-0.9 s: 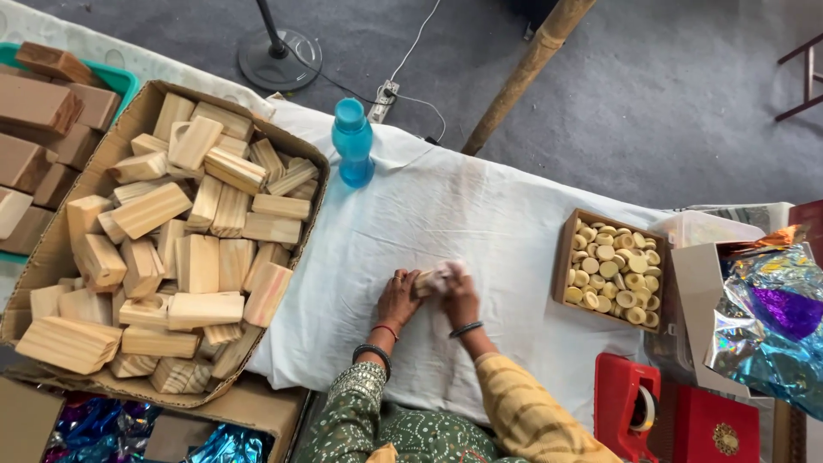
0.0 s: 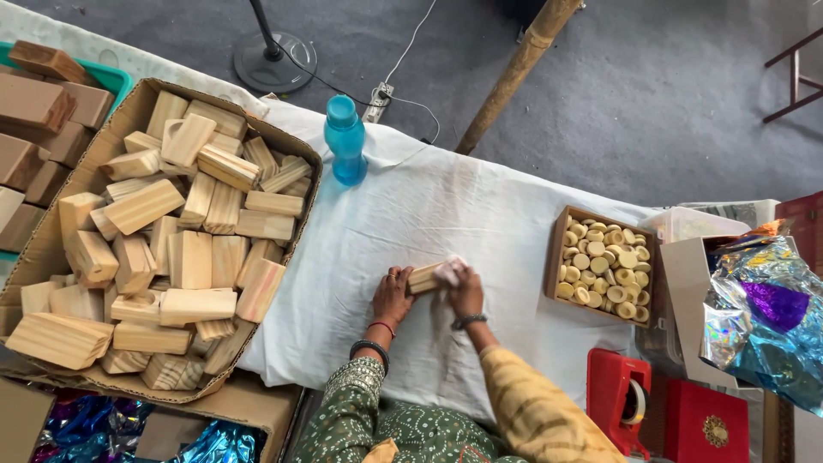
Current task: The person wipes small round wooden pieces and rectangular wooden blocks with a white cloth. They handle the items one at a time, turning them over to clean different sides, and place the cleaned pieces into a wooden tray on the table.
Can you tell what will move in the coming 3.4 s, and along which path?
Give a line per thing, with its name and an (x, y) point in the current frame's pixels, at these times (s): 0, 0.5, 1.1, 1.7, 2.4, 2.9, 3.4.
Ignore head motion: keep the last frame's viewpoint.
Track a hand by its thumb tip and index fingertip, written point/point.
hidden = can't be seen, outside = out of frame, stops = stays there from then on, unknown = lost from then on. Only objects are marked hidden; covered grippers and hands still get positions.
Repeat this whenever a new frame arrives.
rectangular light wooden block: (430, 277) (429, 280) (425, 278) (433, 278) (424, 306) (434, 296) (455, 292)
small white wiping cloth: (451, 270) (453, 281) (447, 268) (457, 292) (445, 293) (468, 302) (470, 311)
left hand: (413, 296)/(411, 268) (412, 296)/(411, 269) (413, 296)/(408, 269) (433, 297)/(425, 260) (429, 289)/(423, 279) (418, 278)/(410, 279) (444, 295)/(441, 285)
right hand: (451, 284)/(447, 266) (449, 289)/(459, 274) (442, 282)/(446, 260) (458, 303)/(462, 283) (441, 299)/(440, 288) (453, 300)/(462, 288) (459, 310)/(457, 305)

